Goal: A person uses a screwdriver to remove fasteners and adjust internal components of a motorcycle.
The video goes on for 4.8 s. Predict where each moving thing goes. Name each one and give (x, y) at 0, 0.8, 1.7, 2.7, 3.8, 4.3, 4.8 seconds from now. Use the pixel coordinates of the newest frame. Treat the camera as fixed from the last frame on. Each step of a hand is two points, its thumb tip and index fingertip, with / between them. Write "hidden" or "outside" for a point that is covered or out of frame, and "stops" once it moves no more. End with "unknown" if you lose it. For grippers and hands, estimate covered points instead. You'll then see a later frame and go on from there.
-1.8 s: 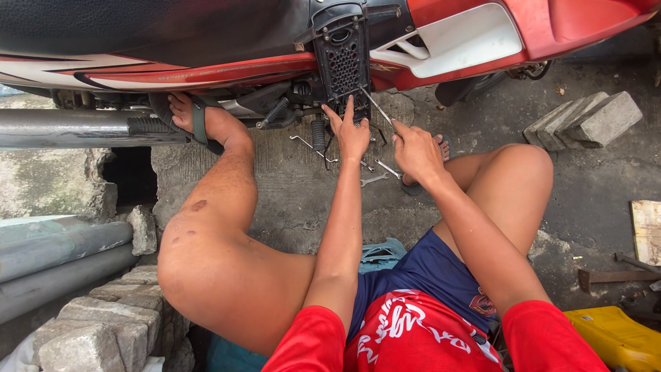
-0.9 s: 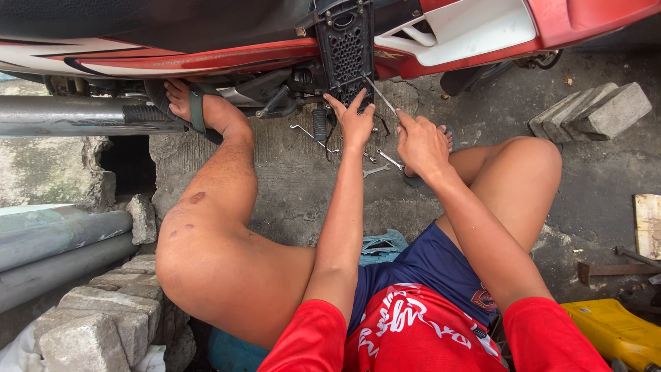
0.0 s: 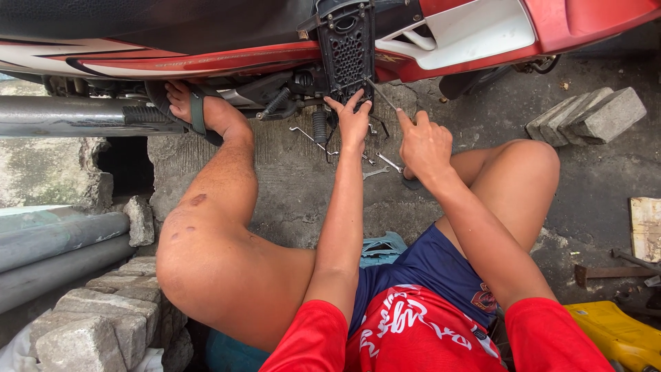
yellow-handled screwdriver: (393, 107) (392, 107) (382, 102) (397, 111) (414, 145) (430, 147) (444, 159)
left hand: (367, 103)/(358, 90) (367, 103)/(359, 91) (367, 105)/(359, 92) (364, 102)/(358, 92) (340, 109)/(333, 98) (363, 101)/(356, 95) (360, 84)/(356, 89)
right hand: (408, 128)/(399, 113) (410, 129)/(397, 114) (387, 116)/(400, 120) (407, 110)/(400, 107) (415, 153)/(413, 144) (439, 154)/(434, 148) (449, 164)/(444, 158)

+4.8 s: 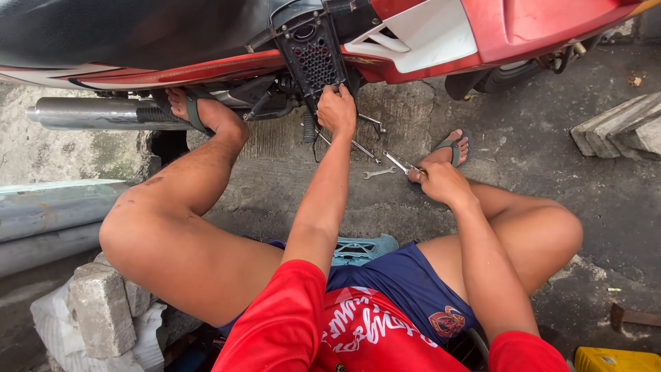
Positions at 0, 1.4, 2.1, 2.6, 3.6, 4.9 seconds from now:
yellow-handled screwdriver: (415, 168) (396, 167) (346, 196) (344, 201) (335, 198) (332, 188)
left hand: (339, 87)/(337, 91) (345, 172)/(346, 173) (339, 178)/(343, 179) (337, 184)/(340, 185) (334, 184)/(338, 184) (331, 181)/(338, 175)
right hand: (417, 174)/(419, 167) (396, 177)/(407, 171) (337, 182)/(340, 182) (374, 157)/(377, 157) (370, 140)/(374, 137) (373, 121)/(377, 126)

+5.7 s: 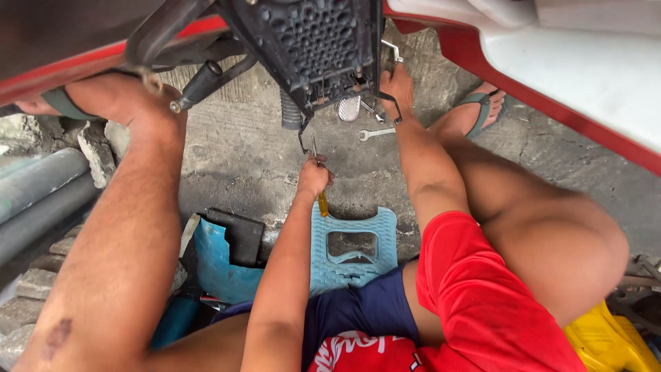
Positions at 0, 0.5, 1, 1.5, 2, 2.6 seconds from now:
yellow-handled screwdriver: (320, 184) (316, 194) (316, 202) (323, 202) (285, 84) (268, 92)
black perforated motorcycle rack: (318, 43) (318, 43) (318, 43) (318, 43) outside (336, 5)
handful of small screws: hidden hidden (413, 238) (434, 256) (420, 235) (418, 239)
left hand: (320, 166)/(326, 161) (312, 186)/(321, 171) (307, 181)/(319, 172) (316, 170)/(324, 170) (312, 86)/(299, 63) (289, 77)/(297, 57)
right hand: (388, 71)/(390, 76) (420, 99)/(418, 99) (420, 228)/(410, 222) (439, 242)/(438, 248) (420, 218)/(418, 226) (417, 222)/(414, 229)

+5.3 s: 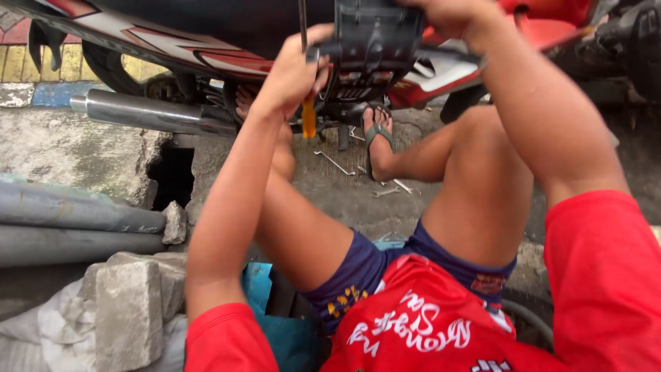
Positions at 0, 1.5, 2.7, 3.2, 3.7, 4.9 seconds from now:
yellow-handled screwdriver: (307, 83) (286, 78) (310, 55) (307, 55) (318, 62) (287, 40)
black perforated motorcycle rack: (372, 46) (342, 74) (358, 72) stops
left hand: (326, 65)/(343, 45) (298, 64)/(304, 61) (324, 51)/(331, 55) (323, 47)/(324, 47) (334, 51)/(341, 51) (308, 31)/(302, 14)
right hand: outside/(383, 2) outside (359, 38)/(358, 44) (353, 51)/(356, 58) (353, 46)/(359, 55) (351, 46)/(350, 48)

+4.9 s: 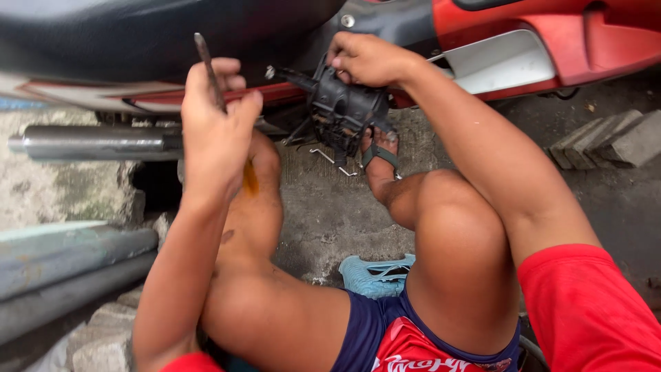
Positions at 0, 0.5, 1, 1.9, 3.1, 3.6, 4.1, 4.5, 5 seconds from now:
yellow-handled screwdriver: (225, 114) (545, 313) (441, 212) (313, 87) (317, 80) (320, 82) (327, 88) stops
black perforated motorcycle rack: (346, 105) (346, 106) (345, 108) (346, 112) (349, 107) (353, 103) (354, 113) stops
left hand: (257, 94)/(243, 68) (307, 153)/(300, 130) (389, 177)/(393, 173) (321, 84)/(317, 72) (330, 79)/(326, 76) (332, 82)/(326, 85) (338, 88)/(328, 91) stops
right hand: (335, 61)/(334, 64) (331, 64)/(330, 68) (338, 64)/(334, 70) (342, 66)/(336, 70) (339, 45)/(339, 47) (349, 50)/(340, 46) (341, 69)/(345, 71) (341, 67)/(349, 66) (337, 77)/(344, 72)

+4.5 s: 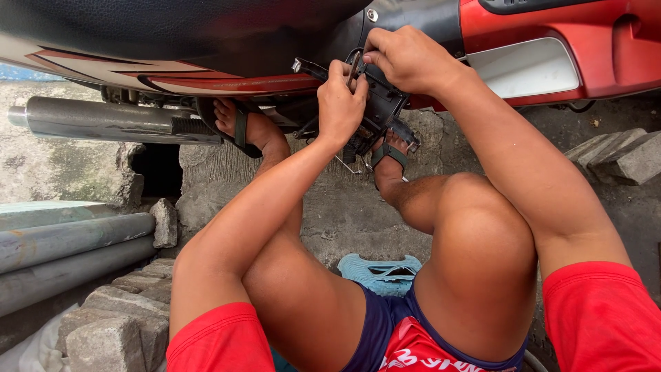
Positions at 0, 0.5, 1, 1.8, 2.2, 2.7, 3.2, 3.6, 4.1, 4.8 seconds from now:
right hand: (367, 56)/(375, 56) (362, 66)/(369, 62) (363, 72)/(378, 63) (361, 67)/(371, 61) (373, 75)/(364, 61) (374, 74)/(375, 62) (368, 72)/(379, 65) (366, 68)/(379, 67) (373, 72)/(382, 62) (374, 69)/(371, 55)

